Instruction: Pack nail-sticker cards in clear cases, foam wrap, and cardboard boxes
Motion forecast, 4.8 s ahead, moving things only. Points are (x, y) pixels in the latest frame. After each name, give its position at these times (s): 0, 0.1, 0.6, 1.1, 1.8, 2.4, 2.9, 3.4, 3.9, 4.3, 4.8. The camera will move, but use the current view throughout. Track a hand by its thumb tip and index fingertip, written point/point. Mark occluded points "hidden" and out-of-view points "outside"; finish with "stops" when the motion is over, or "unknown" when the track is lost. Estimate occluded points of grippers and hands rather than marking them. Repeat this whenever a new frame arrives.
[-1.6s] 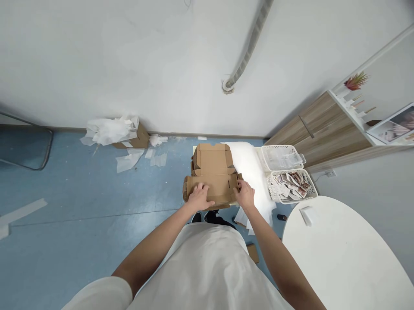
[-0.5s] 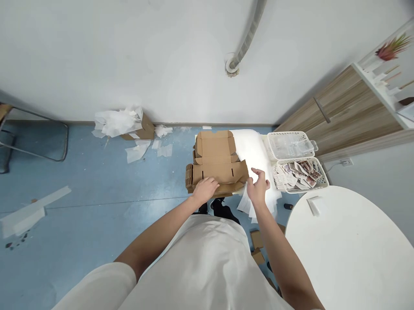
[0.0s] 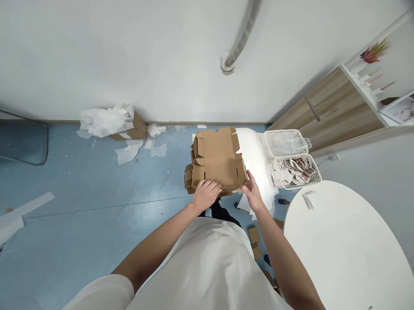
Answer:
brown cardboard mailer box: (218, 161) (221, 162) (239, 171) (300, 221) (323, 272) (328, 266) (331, 266) (329, 264) (328, 263) (321, 262) (313, 251)
left hand: (220, 190)/(223, 188) (222, 192)/(225, 190) (224, 185)/(213, 167) (270, 218)/(267, 208) (305, 250)/(298, 248) (306, 241)/(303, 236) (302, 258)/(306, 254) (307, 258)/(322, 258) (307, 260)/(332, 256) (301, 259)/(324, 257) (293, 227)/(297, 219)
right hand: (243, 185)/(241, 175) (249, 181)/(245, 175) (268, 192)/(262, 188) (326, 264)/(315, 256) outside/(317, 301) outside/(322, 302) (347, 303)/outside (344, 287)/(338, 288) (345, 289)/(336, 286) (303, 280)/(327, 274) (297, 272)/(319, 268)

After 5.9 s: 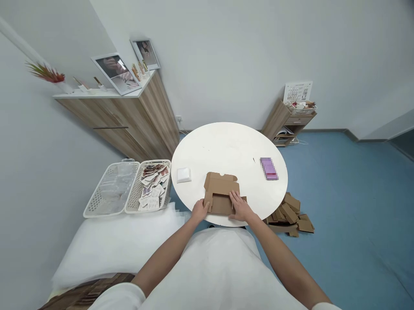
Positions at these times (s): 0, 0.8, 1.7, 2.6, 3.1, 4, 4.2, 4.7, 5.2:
brown cardboard mailer box: (221, 195) (222, 194) (229, 186) (240, 174) (240, 172) (240, 169) stops
left hand: (209, 202)/(208, 203) (207, 205)/(206, 206) (224, 210)/(217, 186) (239, 195)/(227, 177) (232, 186)/(230, 181) (234, 187)/(230, 181) (235, 187)/(230, 181) (214, 205)/(211, 200) (184, 206)/(179, 199)

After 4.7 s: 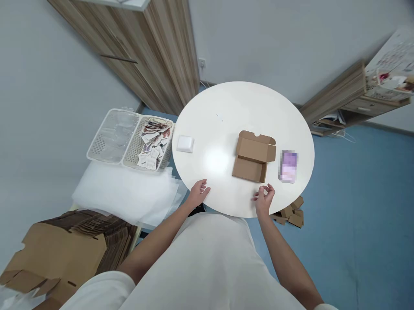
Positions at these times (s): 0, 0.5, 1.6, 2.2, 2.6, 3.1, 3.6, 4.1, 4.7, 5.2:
brown cardboard mailer box: (252, 158) (252, 158) (252, 158) (252, 158) (252, 158) (252, 158) (252, 158) (249, 157) (234, 159) (231, 159)
white foam-wrapped packet: (186, 144) (186, 144) (188, 152) (213, 176) (237, 172) (242, 166) (236, 169) (230, 171) stops
left hand: (209, 188)/(207, 180) (178, 178)/(175, 169) (184, 152)/(179, 145) (198, 182)/(198, 173) (226, 183)/(227, 171) (248, 176)/(246, 167) (249, 177)/(245, 167) (233, 165)/(232, 162) (205, 150)/(209, 152) (212, 138)/(222, 147)
right hand: (262, 188)/(268, 185) (210, 192)/(213, 188) (190, 151)/(193, 145) (209, 189)/(215, 182) (239, 188)/(240, 183) (256, 175)/(255, 170) (252, 179)/(252, 169) (261, 176)/(260, 170) (257, 167)/(256, 165) (257, 157)/(246, 156)

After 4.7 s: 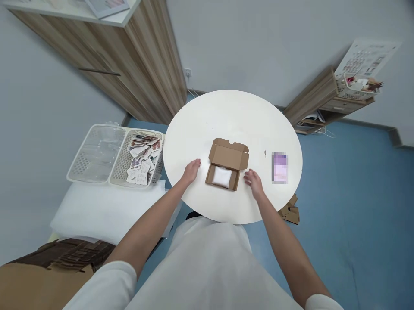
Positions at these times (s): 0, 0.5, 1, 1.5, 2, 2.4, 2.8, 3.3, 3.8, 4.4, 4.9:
brown cardboard mailer box: (226, 165) (224, 166) (221, 177) (227, 177) (232, 181) (231, 180) (230, 181) (235, 181) (236, 175) stops
left hand: (197, 160)/(201, 161) (203, 147)/(214, 155) (197, 160)/(209, 165) (206, 161)/(217, 163) (220, 178)/(221, 174) (226, 195)/(226, 183) (220, 194)/(215, 179) (226, 196)/(221, 177) (221, 175)/(222, 171) (223, 177)/(222, 168) (224, 178)/(220, 170)
right hand: (250, 172)/(248, 169) (249, 162)/(238, 161) (249, 175)/(237, 170) (264, 175)/(246, 171) (254, 182)/(247, 178) (245, 193)/(243, 185) (245, 199)/(245, 189) (255, 193)/(253, 180) (258, 173)/(252, 170) (258, 174)/(252, 171) (255, 181)/(252, 173)

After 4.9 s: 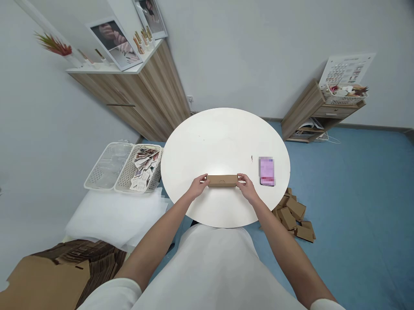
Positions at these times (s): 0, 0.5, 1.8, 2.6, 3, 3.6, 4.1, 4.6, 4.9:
brown cardboard mailer box: (223, 181) (220, 187) (221, 197) (307, 219) (316, 218) hidden hidden hidden hidden
left hand: (209, 181)/(208, 175) (207, 192)/(207, 183) (213, 202)/(209, 190) (305, 212)/(298, 205) (297, 222)/(289, 208) (232, 200)/(232, 194) (188, 204)/(188, 201) (159, 221)/(161, 215) (132, 227)/(133, 219)
right hand: (238, 183)/(237, 175) (237, 194)/(237, 190) (230, 206)/(237, 194) (318, 235)/(324, 233) (304, 243)/(314, 244) (247, 211)/(248, 204) (207, 207)/(207, 205) (183, 206)/(185, 203) (153, 211)/(155, 206)

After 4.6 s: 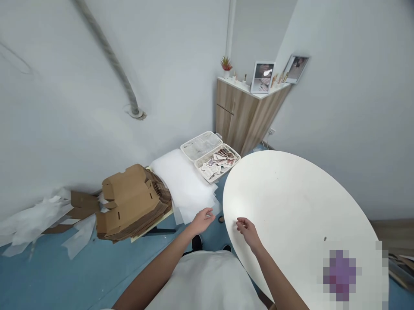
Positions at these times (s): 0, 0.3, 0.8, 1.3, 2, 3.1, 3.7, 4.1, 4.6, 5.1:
nail-sticker card: hidden hidden hidden (209, 171) (209, 172) (246, 224) (290, 248) (293, 249) (290, 240) (281, 244)
left hand: (215, 216)/(213, 211) (197, 203)/(197, 197) (199, 184)/(200, 179) (205, 174)/(207, 170) (206, 170)/(207, 171) (240, 229)/(237, 227) (283, 246)/(280, 242) (294, 257)/(295, 249) (284, 239)/(284, 240) (275, 237)/(276, 235)
right hand: (238, 223)/(237, 221) (215, 205)/(215, 201) (213, 183)/(213, 181) (212, 175)/(211, 172) (213, 173)/(211, 172) (250, 235)/(259, 225) (296, 262)/(304, 252) (297, 260)/(294, 251) (287, 259)/(291, 244) (281, 257)/(294, 244)

